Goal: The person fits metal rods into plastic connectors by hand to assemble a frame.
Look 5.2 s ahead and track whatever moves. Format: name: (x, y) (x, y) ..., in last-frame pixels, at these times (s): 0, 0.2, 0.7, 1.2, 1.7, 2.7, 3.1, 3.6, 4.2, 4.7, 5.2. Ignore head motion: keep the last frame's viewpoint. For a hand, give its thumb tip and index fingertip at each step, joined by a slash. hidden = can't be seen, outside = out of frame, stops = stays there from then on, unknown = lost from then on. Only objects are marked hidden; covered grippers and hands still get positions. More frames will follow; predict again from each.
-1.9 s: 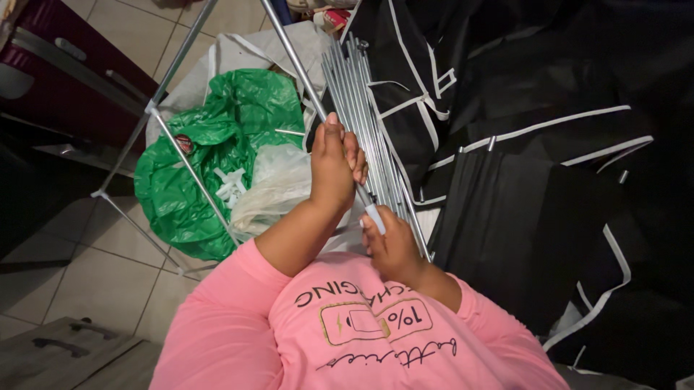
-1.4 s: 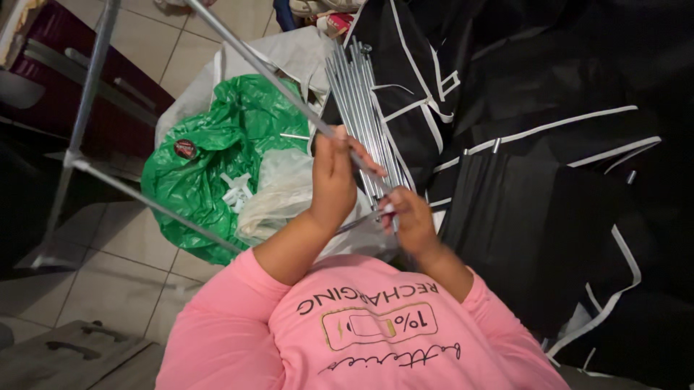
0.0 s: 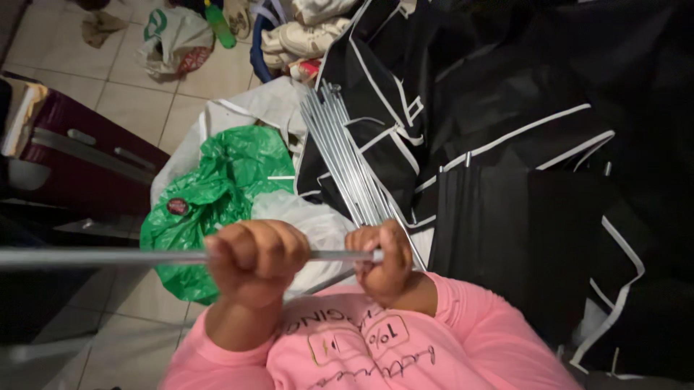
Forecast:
metal rod frame with white connectors: (141, 292) (187, 270) (226, 213) (229, 158) (222, 147) (527, 113) outside outside outside outside (417, 27)
left hand: (205, 242)/(248, 266) (294, 205)/(309, 192) (114, 232)/(37, 229) (85, 193)/(86, 188) outside (307, 141)/(296, 141) (292, 163)/(292, 166) (288, 182)/(292, 185) (287, 184)/(290, 186) (290, 189)/(293, 192) (288, 183)/(292, 186)
right hand: (392, 229)/(376, 246) (413, 167)/(398, 189) (526, 93)/(498, 110) (503, 112)/(471, 103) (311, 244)/(303, 220) (489, 320)/(480, 312) (505, 237)/(491, 240) (496, 216)/(483, 223) (508, 205)/(497, 211) (468, 192)/(456, 199) (475, 206)/(463, 214)

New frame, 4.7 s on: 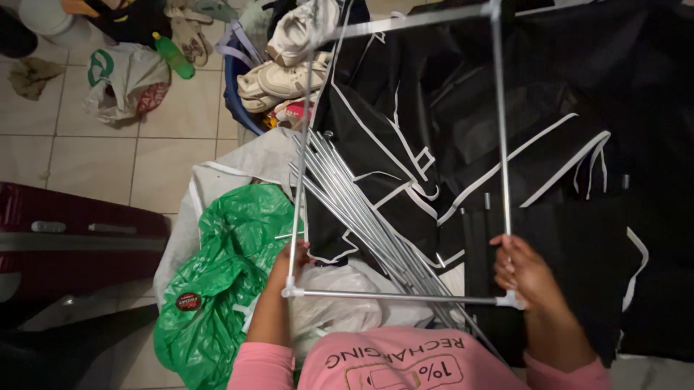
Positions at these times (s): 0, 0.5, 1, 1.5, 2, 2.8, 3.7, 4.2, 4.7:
metal rod frame with white connectors: (407, 24) (418, 59) (412, 65) (414, 113) (416, 109) (426, 76) (355, 105) (291, 132) (237, 263)
left hand: (307, 244)/(309, 243) (306, 242)/(310, 241) (306, 246)/(310, 240) (308, 242)/(305, 228) (307, 241)/(311, 234) (312, 231)/(314, 221) (225, 292)/(236, 302) (182, 330)/(195, 331) outside
right hand: (508, 238)/(495, 244) (509, 241)/(496, 248) (504, 239)/(492, 246) (506, 235)/(498, 243) (499, 229)/(491, 239) (492, 235)/(482, 235) (482, 257)/(462, 263) (442, 258)/(422, 266) (379, 260)/(383, 237)

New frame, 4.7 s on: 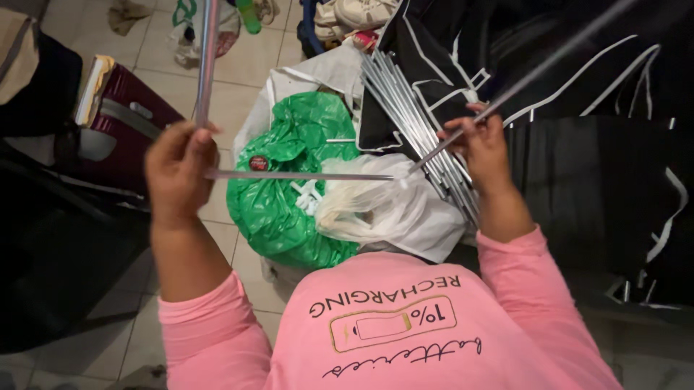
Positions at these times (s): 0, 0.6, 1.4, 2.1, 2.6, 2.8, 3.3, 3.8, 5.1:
metal rod frame with white connectors: (369, 65) (413, 89) (415, 97) (427, 82) (432, 82) (429, 90) (431, 86) (438, 42) (468, 3)
single silver metal rod: hidden hidden hidden hidden hidden hidden hidden (429, 123) (441, 85)
left hand: (200, 134)/(207, 133) (314, 163)/(317, 153) (300, 175)/(300, 166) (301, 175)/(300, 168) (301, 180)/(301, 174) (302, 181)/(302, 175) (312, 192)/(309, 186) (313, 176)/(283, 145) (219, 51)/(167, 12)
right hand: (467, 122)/(471, 108) (396, 126)/(395, 125) (341, 220)/(335, 203) (392, 186)/(394, 178) (370, 223)/(372, 212) (372, 225)/(373, 217) (436, 154)/(437, 150) (438, 160)/(446, 154) (518, 193)/(520, 173)

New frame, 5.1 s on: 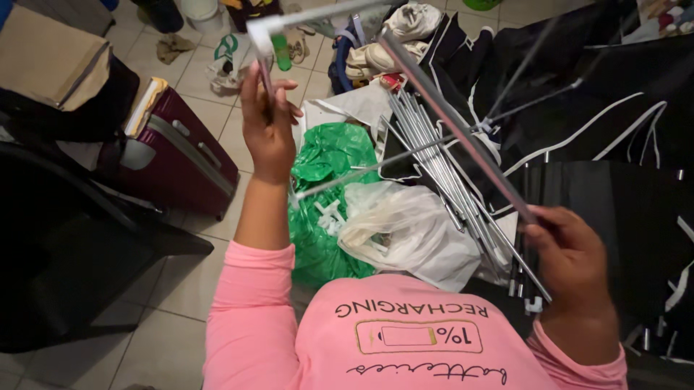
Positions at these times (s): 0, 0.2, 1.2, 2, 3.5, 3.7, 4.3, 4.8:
metal rod frame with white connectors: (488, 70) (522, 87) (507, 82) (499, 119) (538, 131) (525, 133) (520, 132) (513, 139)
single silver metal rod: (461, 132) (391, 191) (368, 199) (511, 264) (502, 331) (523, 353) (493, 321) (488, 324)
left hand: (283, 92)/(250, 60) (305, 114)/(287, 82) (293, 106)/(294, 83) (360, 170)/(368, 103) (435, 205)/(443, 225) (434, 202)/(441, 222) (430, 204)/(444, 220) (417, 195)/(436, 221)
right hand: (530, 229)/(530, 211) (475, 252)/(470, 229) (441, 296)/(426, 261) (525, 286)/(509, 227) (432, 274)/(454, 290) (432, 270)/(458, 291) (426, 264)/(453, 278) (413, 258)/(440, 273)

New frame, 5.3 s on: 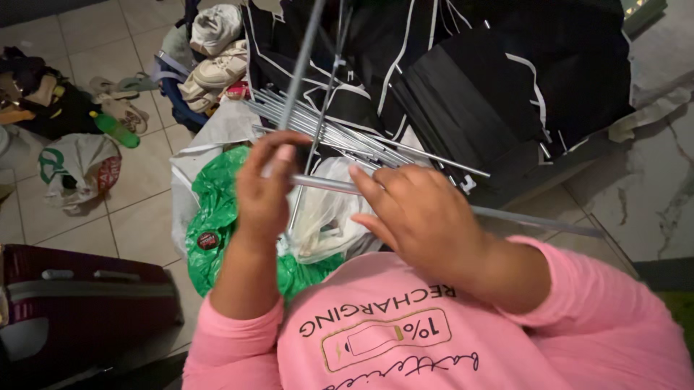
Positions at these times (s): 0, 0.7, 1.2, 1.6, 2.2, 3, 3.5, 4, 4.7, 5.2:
metal rod frame with white connectors: (331, 65) (302, 83) (330, 40) (327, 30) (296, 22) (281, 13) (264, 60) (310, 124) (375, 124) (378, 133)
single silver metal rod: (445, 206) (326, 209) (313, 171) (214, 230) hidden hidden hidden hidden outside outside
left hand: (288, 153)/(302, 140) (132, 179)/(152, 142) (177, 199)/(189, 188) (157, 222)/(183, 225) (99, 307)/(155, 306) (100, 365)/(165, 352) outside (238, 177)/(201, 169) (313, 112)/(301, 121) (342, 106)/(329, 121)
right hand: (362, 223)/(359, 179) (472, 245)/(487, 220) (429, 176)/(435, 169) (426, 185)/(466, 122) (377, 80)/(374, 44) (301, 67)/(291, 47) (305, 79)/(303, 88) (337, 148)/(334, 156) (346, 54)/(325, 54) (357, 26)/(348, 55)

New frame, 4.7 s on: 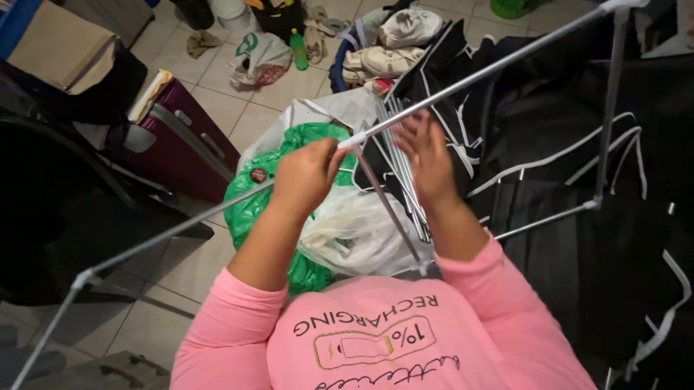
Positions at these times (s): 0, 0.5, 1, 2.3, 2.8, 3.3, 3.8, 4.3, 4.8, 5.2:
metal rod frame with white connectors: (390, 208) (379, 219) (375, 224) (215, 137) (315, 151) (344, 182) (339, 188) (319, 187) (318, 179) (300, 140)
single silver metal rod: (43, 341) (79, 348) (98, 313) hidden (87, 288) (130, 241) hidden hidden hidden (10, 300)
left hand: (347, 153)/(334, 150) (373, 170)/(352, 172) (373, 197)/(358, 191) (207, 147)/(169, 142) (314, 213)/(325, 194) (333, 242)/(337, 234) (342, 254)/(331, 249) (335, 297)/(330, 285) (335, 315)/(329, 305) (323, 249)/(317, 238)
right hand: (428, 130)/(416, 114) (446, 118)/(418, 135) (469, 148)/(433, 165) (361, 124)/(346, 95) (384, 199)/(373, 183) (352, 244)/(361, 240) (348, 256)/(367, 253) (382, 290)/(379, 275) (391, 303)/(396, 292) (390, 268)/(406, 240)

